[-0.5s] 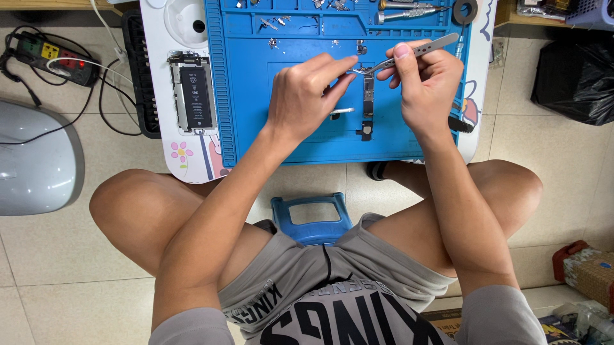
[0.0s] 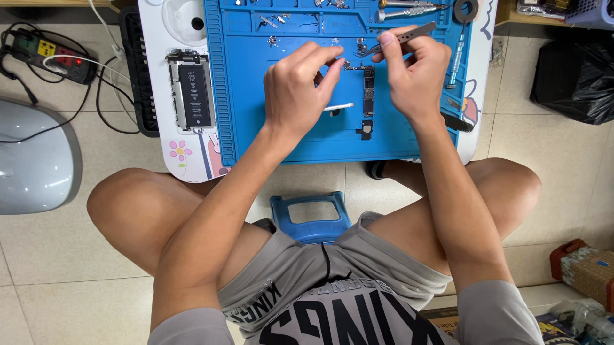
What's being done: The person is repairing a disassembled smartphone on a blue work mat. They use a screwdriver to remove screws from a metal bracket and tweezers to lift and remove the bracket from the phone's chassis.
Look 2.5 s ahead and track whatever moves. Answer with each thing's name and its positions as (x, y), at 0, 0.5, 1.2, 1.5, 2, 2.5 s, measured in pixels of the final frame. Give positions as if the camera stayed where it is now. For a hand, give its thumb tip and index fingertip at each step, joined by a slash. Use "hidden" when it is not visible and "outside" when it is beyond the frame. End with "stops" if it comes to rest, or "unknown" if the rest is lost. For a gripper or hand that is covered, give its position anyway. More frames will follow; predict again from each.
curved metal tweezers: (398, 40) (391, 42) (383, 43) (379, 51) (412, 38) (303, 144)
thin white phone part: (338, 107) (343, 115) (293, 93) (254, 62) (271, 68) (274, 65)
left hand: (341, 59)/(341, 51) (357, 127)/(347, 109) (306, 98)/(280, 100) (270, 64)/(247, 69) (287, 69)/(259, 75) (289, 66)/(263, 71)
right hand: (385, 34)/(377, 42) (378, 36)/(371, 47) (370, 36)/(363, 47) (362, 47)/(356, 54) (400, 37)/(386, 48) (303, 137)/(303, 132)

